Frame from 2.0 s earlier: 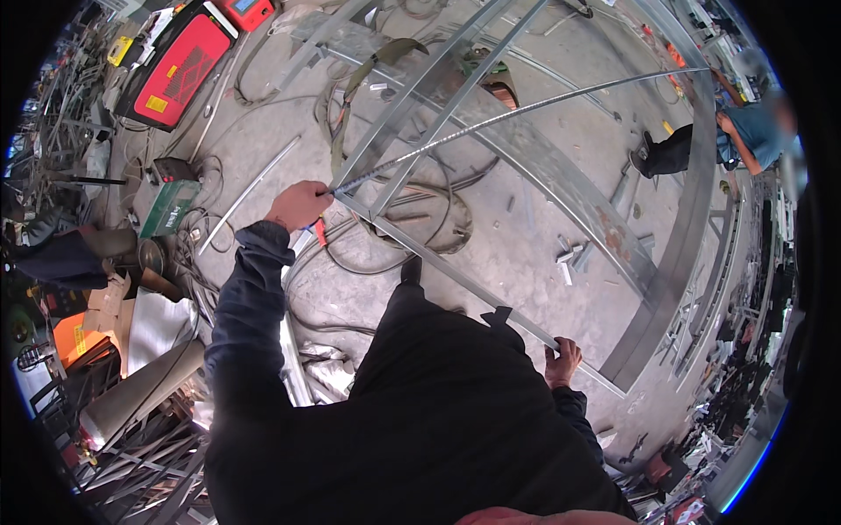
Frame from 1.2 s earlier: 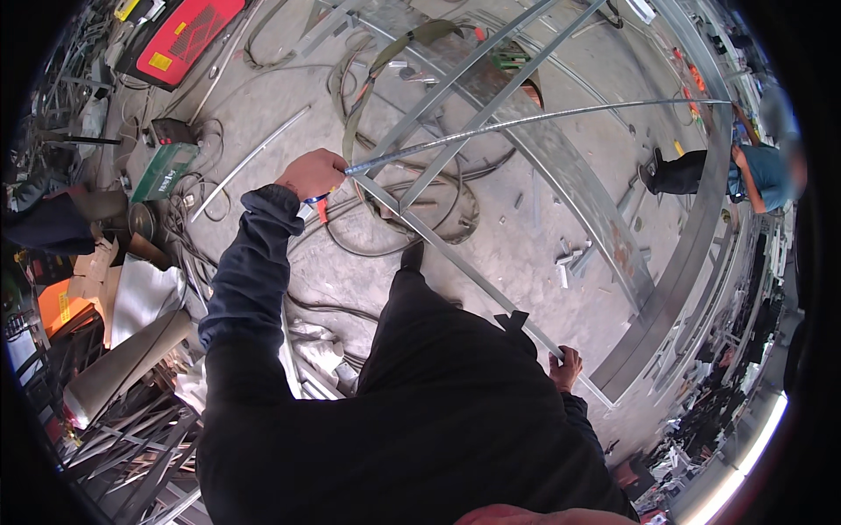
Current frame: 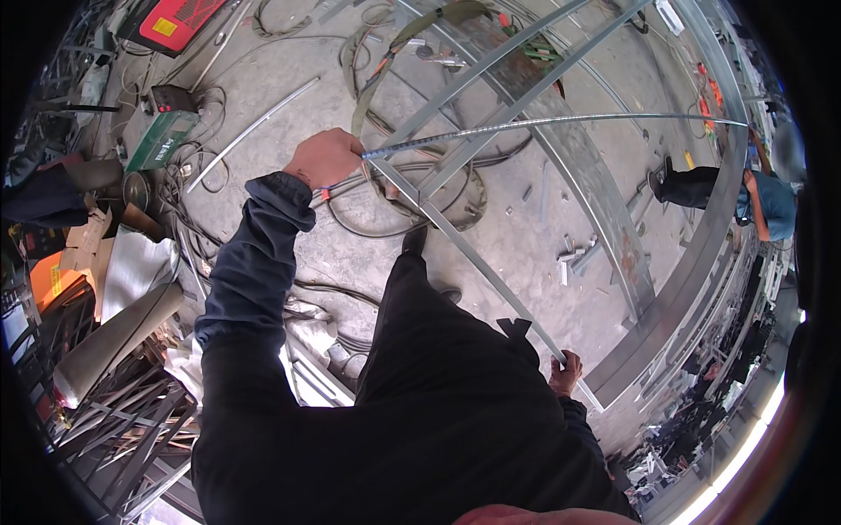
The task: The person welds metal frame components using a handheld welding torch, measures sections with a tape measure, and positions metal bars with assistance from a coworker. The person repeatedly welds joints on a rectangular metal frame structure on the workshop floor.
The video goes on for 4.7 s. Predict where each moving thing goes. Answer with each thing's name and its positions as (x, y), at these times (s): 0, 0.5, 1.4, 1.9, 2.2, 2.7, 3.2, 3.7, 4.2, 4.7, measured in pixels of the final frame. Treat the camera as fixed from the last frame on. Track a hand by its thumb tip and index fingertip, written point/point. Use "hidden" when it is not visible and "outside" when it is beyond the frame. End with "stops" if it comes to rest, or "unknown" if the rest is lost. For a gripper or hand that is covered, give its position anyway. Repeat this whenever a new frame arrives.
blue and yellow tape measure: (335, 164) (334, 166) (459, 328) (565, 380) (567, 390) (574, 389) (587, 388) (608, 376) (614, 371) (615, 366)
left hand: (360, 164)/(360, 158) (356, 163)/(358, 158) (487, 314)/(484, 316) (586, 368)/(578, 369) (594, 380)/(577, 382) (530, 344)/(543, 330) (532, 325)/(536, 316) stops
right hand: (552, 356)/(562, 352) (551, 356)/(560, 352) (580, 341)/(578, 321) (591, 372)/(582, 364) (588, 379)/(583, 374) (591, 382)/(586, 376) (603, 381)/(598, 376) (622, 371)/(617, 366) (630, 362)/(626, 359) (630, 359)/(625, 355)

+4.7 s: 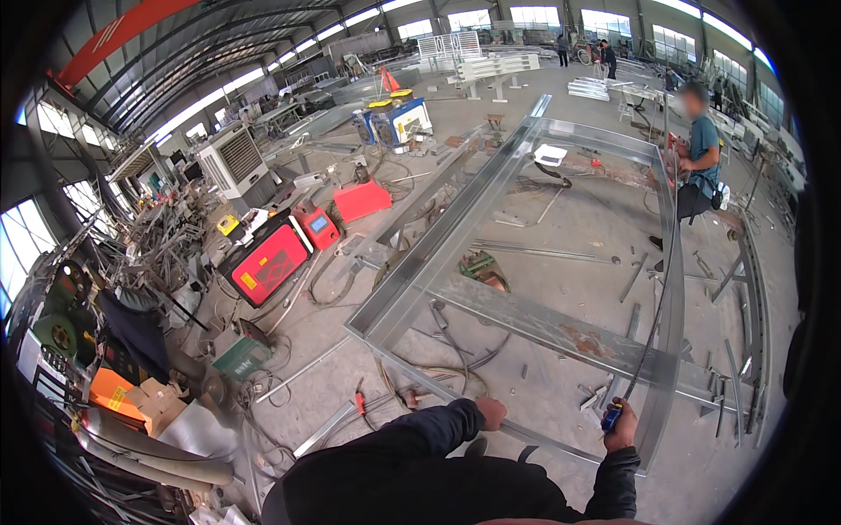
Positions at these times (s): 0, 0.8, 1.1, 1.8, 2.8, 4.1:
blue and yellow tape measure: (611, 417) (576, 455) (571, 463) (588, 461) (598, 484) (612, 482)
right hand: (623, 399)/(614, 400) (592, 435)/(580, 437) (589, 443)/(577, 446) (606, 440)/(594, 442) (612, 461)/(602, 466) (624, 460)/(617, 469)

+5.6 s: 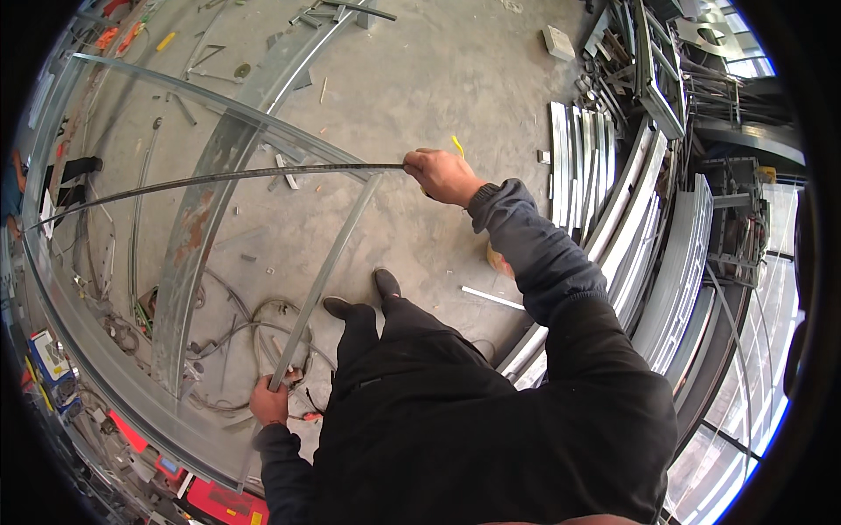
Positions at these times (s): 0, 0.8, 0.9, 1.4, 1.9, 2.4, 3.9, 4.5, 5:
blue and yellow tape measure: (431, 173) (431, 175) (429, 174) (427, 174) (403, 286) (276, 358) (244, 419) (204, 510) (168, 436)
left hand: (280, 384)/(273, 378) (279, 385)/(273, 378) (279, 385)/(273, 378) (286, 381)/(276, 380) (289, 380)/(281, 376) (280, 395)/(262, 388) (239, 460)/(235, 448) (211, 503)/(199, 479) (172, 429)/(164, 435)
right hand: (409, 169)/(413, 169) (409, 169)/(414, 170) (409, 169)/(413, 170) (410, 167)/(411, 167) (359, 266)/(362, 263) (249, 338)/(250, 336) (220, 412)/(217, 379) (198, 501)/(180, 486) (269, 455)/(247, 438)

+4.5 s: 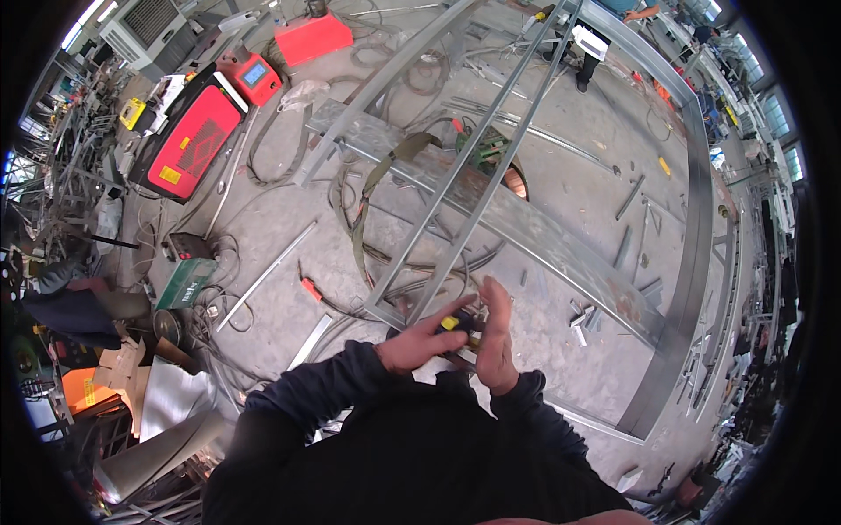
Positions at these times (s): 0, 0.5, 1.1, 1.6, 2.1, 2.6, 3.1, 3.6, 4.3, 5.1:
blue and yellow tape measure: (457, 323) (383, 146) (379, 138) stops
left hand: (464, 335)/(473, 299) (391, 156)/(372, 130) (344, 342)/(335, 342) (366, 380)/(363, 375) (347, 243)/(349, 236) (371, 233)/(372, 231) (364, 252)/(372, 258) (368, 237)/(372, 250) (369, 192)/(358, 172) (431, 139)/(419, 128)
right hand: (492, 328)/(499, 280) (482, 394)/(506, 373) (474, 437)/(476, 429) (489, 419)/(491, 410) (476, 428)/(477, 421) (449, 436)/(450, 434) (442, 415)/(442, 414) (446, 419)/(445, 421) (443, 444)/(443, 444) (431, 445)/(432, 444)

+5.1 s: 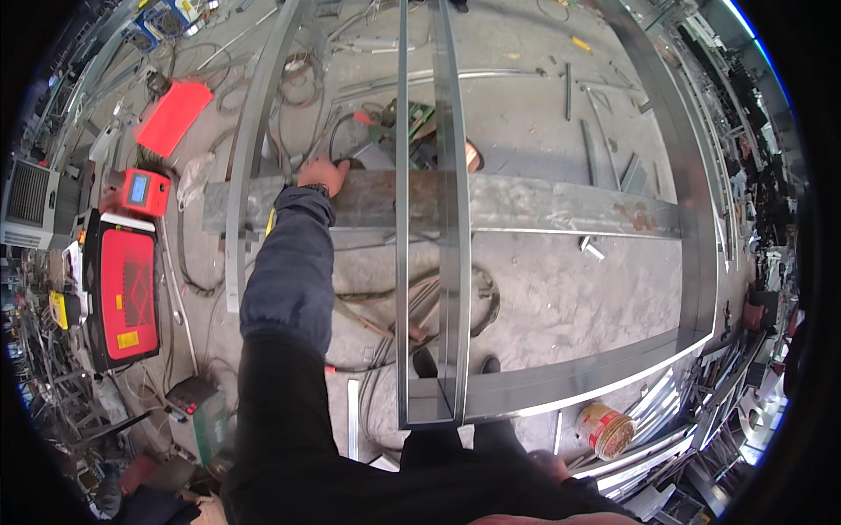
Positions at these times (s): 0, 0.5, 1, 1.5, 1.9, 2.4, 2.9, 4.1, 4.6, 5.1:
silver welding torch with black handle: hidden (350, 159) (322, 108) (266, 383) (462, 336) (640, 204) (581, 319) (541, 361) stops
left hand: (348, 164)/(327, 157) (342, 161)/(324, 162) (233, 173)/(230, 164) outside outside (659, 418)/(655, 386) (528, 421)/(527, 420) (508, 400)/(506, 396) stops
right hand: (530, 461)/(529, 457) (520, 466)/(519, 464) (521, 443)/(516, 435) (251, 294)/(239, 310) (475, 374)/(457, 371) (615, 170)/(596, 197) (590, 309)/(572, 320) (541, 348)/(530, 362) stops

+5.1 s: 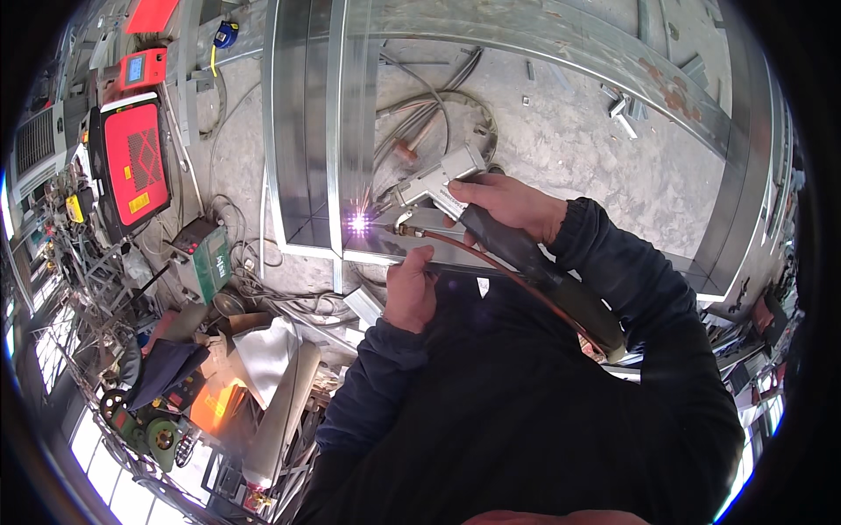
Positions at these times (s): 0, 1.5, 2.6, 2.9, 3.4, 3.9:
silver welding torch with black handle: (459, 207) (605, 184) (738, 290) (747, 339) (756, 322) (686, 353)
left hand: (425, 248)/(427, 238) (413, 238)/(419, 238) (655, 328)/(681, 283) (679, 359)/(706, 320) (700, 348)/(730, 317) (679, 284)/(698, 298)
right hand: (453, 185)/(446, 205) (619, 162)/(584, 167) (751, 296)/(752, 283) (746, 343)/(759, 337) (763, 342)/(764, 312) (686, 361)/(689, 338)

